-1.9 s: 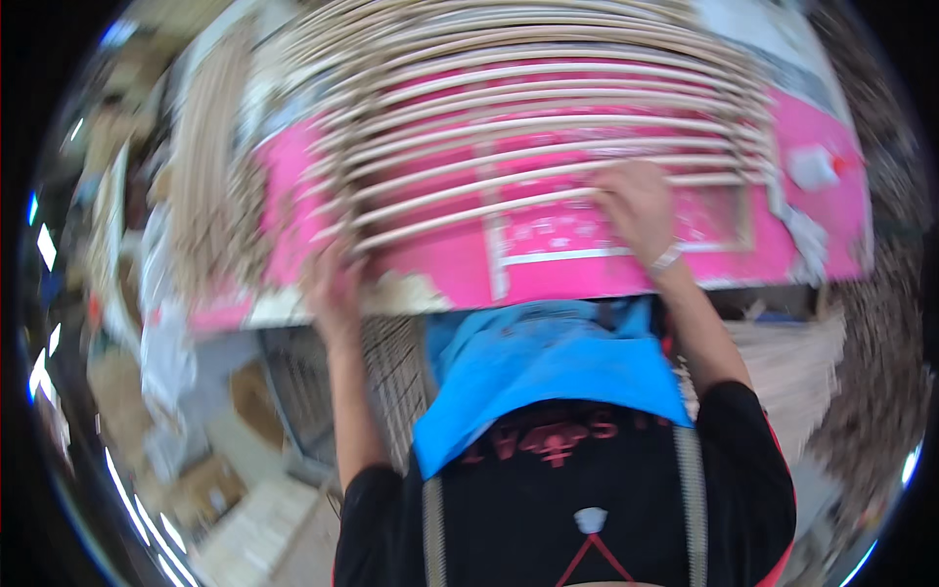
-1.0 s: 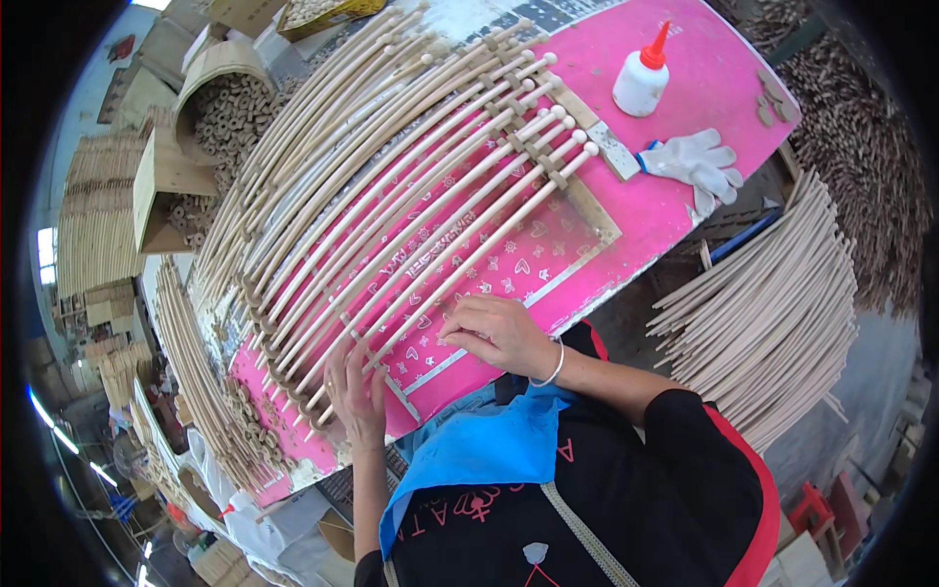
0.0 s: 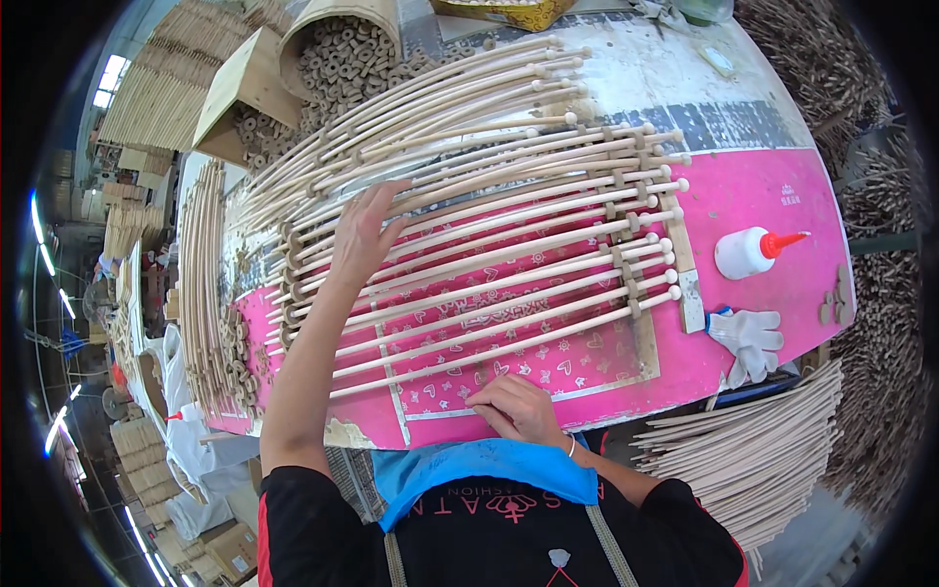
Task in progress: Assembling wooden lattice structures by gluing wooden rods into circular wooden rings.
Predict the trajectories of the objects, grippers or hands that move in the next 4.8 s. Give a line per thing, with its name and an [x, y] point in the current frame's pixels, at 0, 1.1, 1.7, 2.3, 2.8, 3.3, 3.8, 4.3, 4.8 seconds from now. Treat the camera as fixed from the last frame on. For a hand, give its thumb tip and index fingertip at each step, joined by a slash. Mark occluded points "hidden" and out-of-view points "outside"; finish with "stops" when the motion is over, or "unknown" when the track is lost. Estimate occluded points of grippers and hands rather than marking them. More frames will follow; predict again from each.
bundle of wooden rods with rings: [433, 185] [442, 185] [446, 172] [320, 168] [227, 527] [333, 488] [334, 436] [336, 424] [335, 424]
left hand: [402, 221]/[404, 186] [406, 216]/[410, 188] [399, 214]/[426, 174] [320, 191]/[332, 140] [237, 516]/[218, 508] [331, 481]/[320, 483] [326, 427]/[320, 437] [323, 417]/[318, 430] [327, 417]/[317, 436]
right hand: [476, 410]/[473, 402] [477, 410]/[473, 401] [476, 409]/[474, 400] [486, 401]/[483, 395] [504, 363]/[501, 361] [416, 387]/[415, 384] stops

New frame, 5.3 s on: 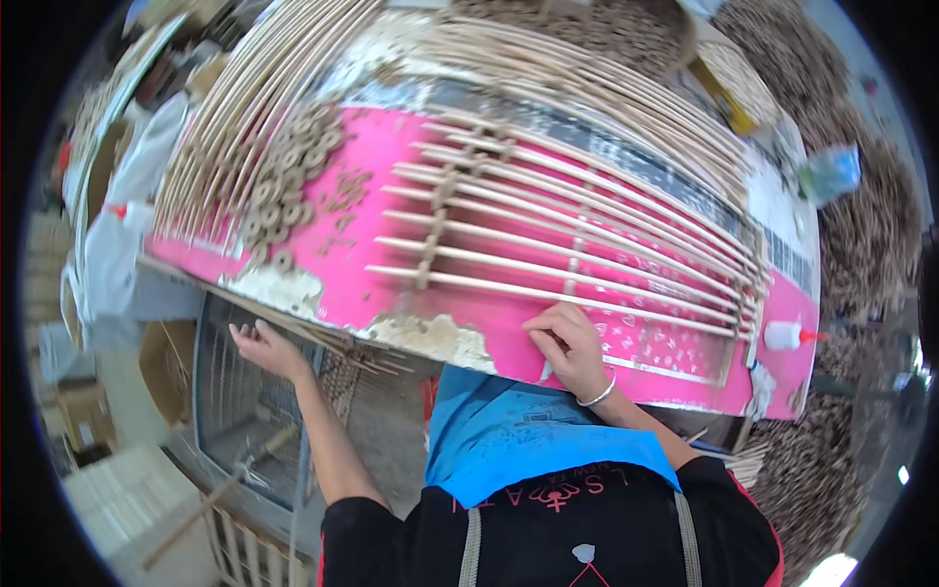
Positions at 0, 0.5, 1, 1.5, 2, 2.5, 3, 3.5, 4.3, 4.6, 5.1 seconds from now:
bundle of wooden rods with rings: [609, 198] [609, 198] [631, 192] [634, 191] [641, 175] [226, 362] [266, 425] [289, 357] [297, 346] stops
left hand: [256, 322]/[231, 325] [599, 183]/[615, 169] [576, 184]/[612, 161] [577, 177]/[620, 157] [589, 159]/[640, 155] [235, 387]/[214, 335] [274, 428]/[254, 419] [286, 352]/[277, 353] [298, 343]/[276, 346] stops
right hand: [534, 333]/[531, 327] [599, 363]/[599, 358] [584, 369]/[588, 360] [584, 369]/[587, 358] [585, 367]/[588, 357] [606, 353]/[605, 349] [616, 343]/[613, 339] [627, 347]/[623, 344] stops

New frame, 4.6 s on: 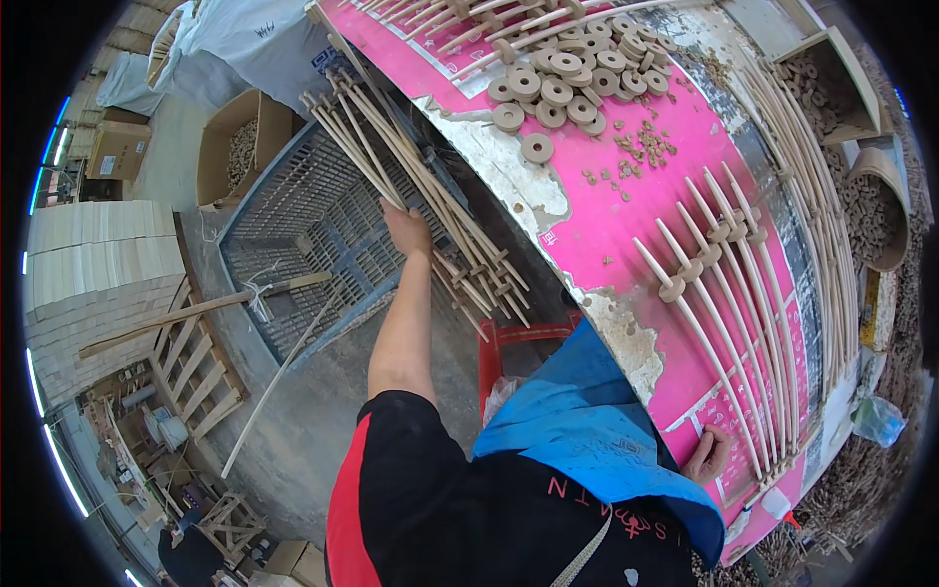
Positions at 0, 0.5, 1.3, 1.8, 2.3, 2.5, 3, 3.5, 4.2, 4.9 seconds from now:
left hand: [412, 209]/[378, 196] [407, 210]/[381, 196] [421, 210]/[407, 205] [409, 212]/[404, 209] [410, 219]/[401, 207] [413, 215]/[406, 202] [418, 209]/[415, 201] [409, 216]/[388, 215] [473, 185]/[464, 183] [442, 206]/[434, 200]

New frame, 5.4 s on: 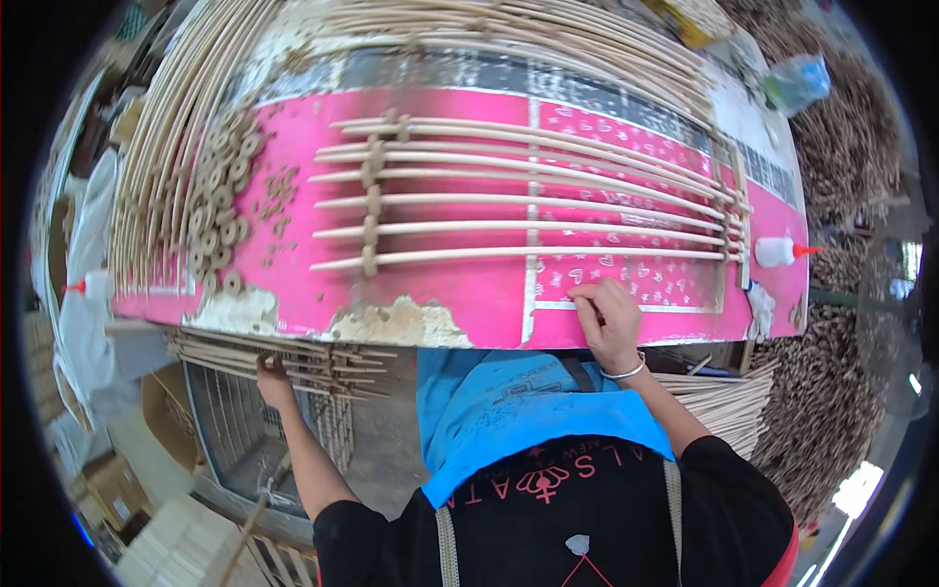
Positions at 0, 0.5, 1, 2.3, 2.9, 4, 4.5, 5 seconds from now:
small bundle of wooden rods with rings: [555, 150] [555, 150] [558, 149] [234, 418] [286, 453] [272, 402] [260, 420] [260, 420]
left hand: [263, 367]/[258, 369] [348, 375]/[353, 367] [498, 161]/[521, 124] [253, 406]/[221, 366] [285, 447]/[271, 445] [267, 394]/[256, 392] [237, 429]/[225, 428] [492, 208]/[518, 162]
right hand: [572, 300]/[572, 296] [561, 306]/[557, 296] [554, 309]/[555, 297] [576, 290]/[568, 285] [595, 273]/[587, 266] [603, 273]/[596, 268] [581, 291]/[575, 288] [562, 305]/[559, 297]

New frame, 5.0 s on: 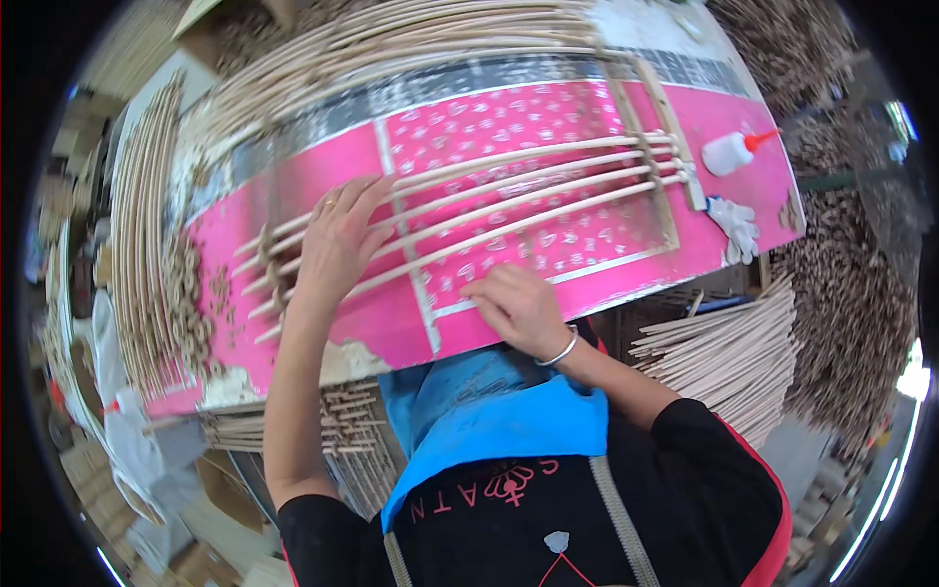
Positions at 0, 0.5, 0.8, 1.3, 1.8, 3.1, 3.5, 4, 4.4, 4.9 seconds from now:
small bundle of wooden rods with rings: [425, 188] [439, 185] [430, 191] [378, 209] [270, 553] [308, 455] [311, 449] [296, 461] stops
left hand: [380, 232]/[383, 183] [391, 229]/[394, 180] [392, 228]/[400, 180] [336, 253]/[355, 196] [278, 546]/[252, 542] [298, 453]/[298, 447] [301, 452]/[306, 461] [279, 373]/[264, 360] [389, 292]/[387, 267] [369, 287]/[366, 267]
right hand: [477, 300]/[471, 294] [469, 305]/[466, 296] [470, 307]/[467, 298] [471, 299]/[464, 291] [495, 272]/[488, 268] [531, 239]/[525, 234] [530, 244]/[524, 240] [495, 282]/[488, 279] [475, 300]/[471, 295] [477, 302]/[473, 292]

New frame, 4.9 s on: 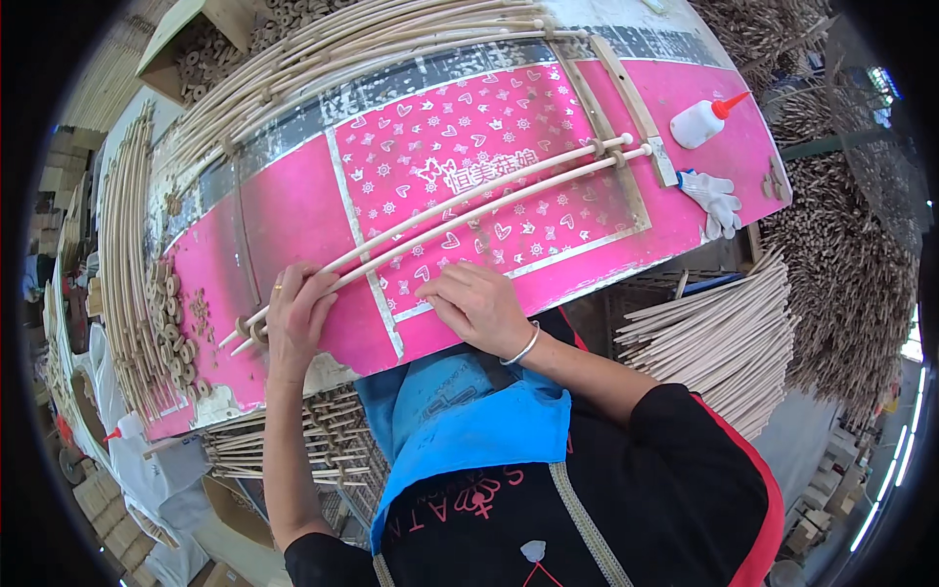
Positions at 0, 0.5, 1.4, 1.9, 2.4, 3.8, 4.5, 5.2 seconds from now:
pair of wooden rods with rings: [389, 245] [226, 412] [308, 504] [304, 487] [273, 488] [273, 488] [273, 488] hidden
white work glove with blue cuff: [713, 201] [713, 201] hidden hidden [705, 187] [579, 176] [264, 247] [743, 186]
left hand: [333, 300]/[328, 281] [260, 441]/[247, 433] [326, 485]/[325, 491] [325, 467]/[321, 471] [304, 499]/[297, 505] [338, 330]/[326, 307] [270, 362]/[254, 349] [327, 128]/[322, 58]
right hand: [436, 305]/[431, 295] [462, 277]/[453, 274] [488, 238]/[483, 234] [485, 235]/[478, 230] [676, 181]/[687, 153] [570, 172]/[564, 160] [257, 262]/[247, 259] [744, 201]/[746, 177]

